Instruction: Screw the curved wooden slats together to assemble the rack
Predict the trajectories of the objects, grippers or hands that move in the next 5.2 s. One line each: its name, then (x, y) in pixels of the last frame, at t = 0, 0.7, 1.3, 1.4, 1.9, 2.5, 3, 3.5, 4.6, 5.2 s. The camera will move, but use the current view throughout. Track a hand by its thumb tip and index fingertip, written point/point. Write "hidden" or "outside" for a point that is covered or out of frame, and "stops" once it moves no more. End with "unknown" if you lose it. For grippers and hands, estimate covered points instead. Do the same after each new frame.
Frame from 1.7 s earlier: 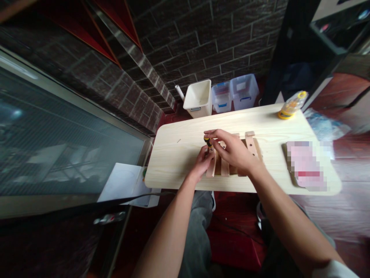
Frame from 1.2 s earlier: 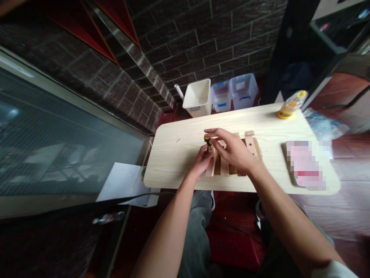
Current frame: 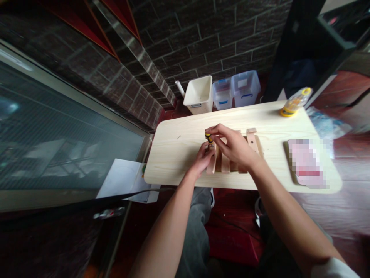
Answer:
short yellow and black screwdriver: (209, 138) (203, 134) (202, 132) (202, 131) (201, 130) (201, 131) (199, 131) (200, 133) stops
right hand: (212, 138)/(207, 136) (206, 133)/(196, 129) (208, 132)/(196, 126) (208, 133)/(196, 127) (208, 134)/(197, 125) (210, 136)/(196, 125) (206, 135)/(194, 127) (207, 138)/(196, 129) (207, 138)/(197, 128) (207, 139)/(198, 127)

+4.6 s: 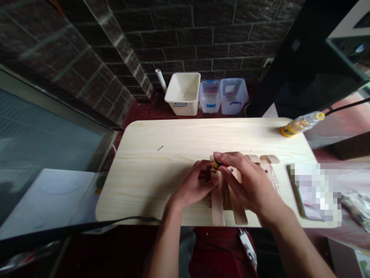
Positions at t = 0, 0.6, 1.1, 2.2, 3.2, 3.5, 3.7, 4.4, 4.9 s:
right hand: (223, 172)/(212, 157) (223, 173)/(212, 156) (222, 173)/(212, 158) (222, 174)/(210, 160) (220, 173)/(211, 156) (223, 174)/(212, 159) (222, 173)/(212, 158) (224, 174)/(212, 164) (222, 174)/(212, 165)

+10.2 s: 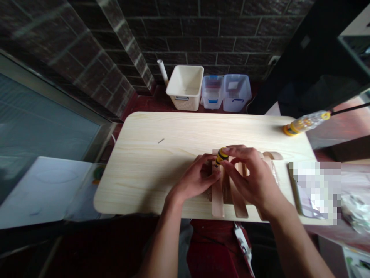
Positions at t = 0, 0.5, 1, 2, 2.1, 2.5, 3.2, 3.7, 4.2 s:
right hand: (225, 165)/(220, 154) (226, 166)/(223, 155) (225, 168)/(221, 155) (227, 167)/(225, 161) (227, 168)/(225, 162) (226, 166)/(224, 160) (227, 167)/(224, 160) (227, 167)/(225, 164) (229, 166)/(224, 158)

